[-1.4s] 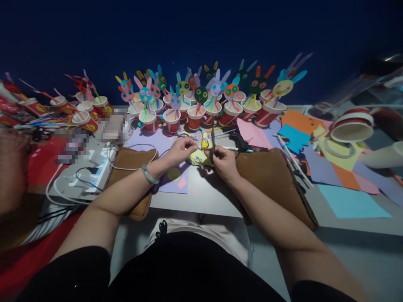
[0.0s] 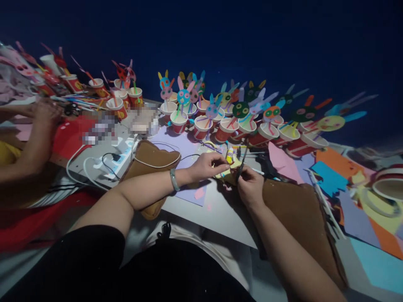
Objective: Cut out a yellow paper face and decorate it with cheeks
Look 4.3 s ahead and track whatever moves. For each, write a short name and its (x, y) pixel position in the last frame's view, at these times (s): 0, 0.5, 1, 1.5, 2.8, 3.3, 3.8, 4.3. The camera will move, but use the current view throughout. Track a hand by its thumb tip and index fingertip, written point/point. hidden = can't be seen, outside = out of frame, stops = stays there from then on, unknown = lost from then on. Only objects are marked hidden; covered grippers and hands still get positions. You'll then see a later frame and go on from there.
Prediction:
left hand: (229, 166)/(226, 167) (180, 211)/(178, 196) (140, 210)/(148, 208) (189, 215)/(184, 205) (229, 169)/(226, 168) (233, 166)/(231, 167) (232, 167)/(230, 167) (230, 160)/(226, 163)

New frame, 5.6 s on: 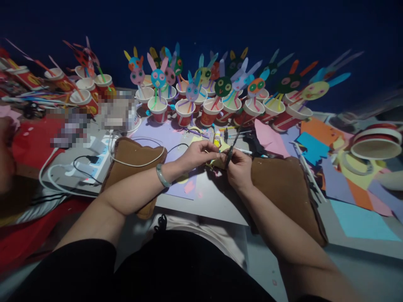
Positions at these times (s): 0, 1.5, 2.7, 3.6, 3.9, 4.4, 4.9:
left hand: (225, 156)/(217, 152) (218, 152)/(215, 152) stops

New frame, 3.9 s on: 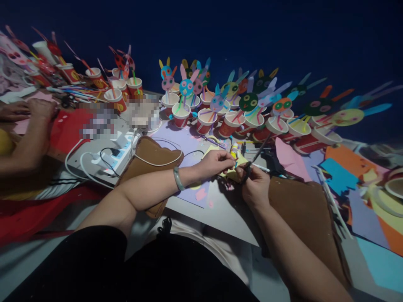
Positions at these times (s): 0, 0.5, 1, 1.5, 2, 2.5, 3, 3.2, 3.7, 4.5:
black scissors: (249, 166) (250, 166) (250, 166) (251, 166) (252, 166) (236, 163) stops
left hand: (235, 163)/(233, 164) (237, 162)/(234, 165) (239, 164)/(234, 164) (237, 164)/(234, 165) (231, 150)/(230, 152) (235, 142)/(228, 145) (234, 144)/(227, 146) (236, 144)/(228, 146) (234, 143)/(226, 147) (230, 144)/(225, 147)
right hand: (232, 169)/(238, 172) (234, 169)/(238, 172) (234, 167)/(238, 172) (234, 168)/(238, 171) (234, 169)/(241, 174) (223, 175)/(236, 180) (222, 176)/(235, 181) (222, 175)/(236, 181) stops

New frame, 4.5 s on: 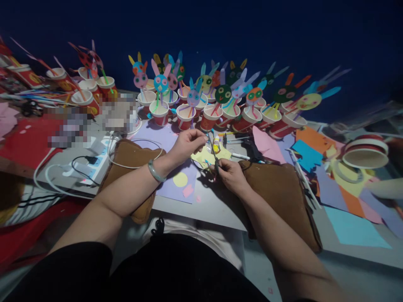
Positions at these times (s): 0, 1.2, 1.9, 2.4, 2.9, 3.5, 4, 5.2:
black scissors: (215, 157) (231, 155) (231, 155) (233, 154) (231, 154) (228, 155) (227, 156) (215, 158)
left hand: (209, 137)/(204, 141) (217, 155)/(213, 159) (222, 157)/(214, 159) (220, 163)/(215, 165) (219, 163)/(215, 163) (215, 166)/(213, 166) (213, 168)/(213, 169) (213, 141)/(208, 145)
right hand: (206, 166)/(220, 173) (216, 161)/(221, 164) (218, 159)/(222, 163) (218, 159)/(224, 163) (216, 162)/(221, 164) (214, 163)/(221, 167) (213, 163)/(220, 167) (205, 168)/(217, 172)

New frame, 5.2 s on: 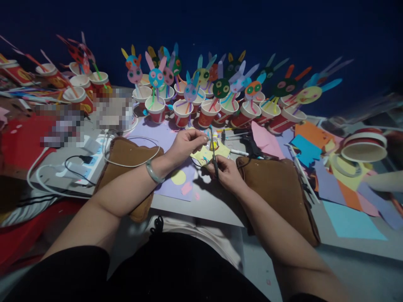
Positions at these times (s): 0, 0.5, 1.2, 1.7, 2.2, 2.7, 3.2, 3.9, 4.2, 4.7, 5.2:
black scissors: (213, 154) (213, 154) (213, 153) (213, 154) (213, 154) (215, 154) (223, 153) (228, 152) stops
left hand: (211, 137)/(206, 141) (209, 138)/(206, 141) (211, 137)/(206, 140) (209, 137)/(205, 140) (211, 136)/(203, 142) (208, 138)/(205, 142) (211, 140)/(206, 144) (222, 155)/(214, 156) (221, 153)/(214, 155) (222, 154)/(213, 154) (218, 152)/(212, 154)
right hand: (203, 165)/(215, 169) (201, 165)/(218, 169) (202, 163)/(220, 169) (203, 163)/(220, 168) (204, 162)/(220, 169) (204, 163)/(216, 169) (209, 160)/(219, 166) (214, 159)/(218, 160) stops

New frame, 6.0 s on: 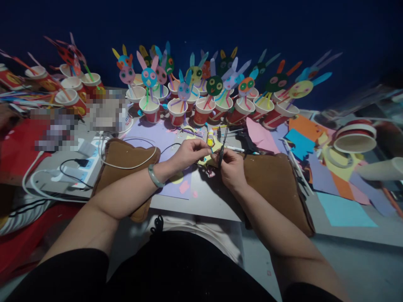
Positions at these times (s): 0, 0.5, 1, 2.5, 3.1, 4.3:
black scissors: (222, 149) (214, 151) (209, 153) (224, 147) stops
left hand: (215, 151)/(208, 152) (207, 140)/(202, 142) (204, 140)/(201, 140) (213, 148)/(208, 151) (213, 145)/(207, 153) (216, 154)/(208, 156)
right hand: (209, 155)/(215, 158) (203, 161)/(212, 167) (200, 165)/(209, 170) (209, 154)/(213, 157) (209, 154)/(215, 159) (209, 155)/(215, 160)

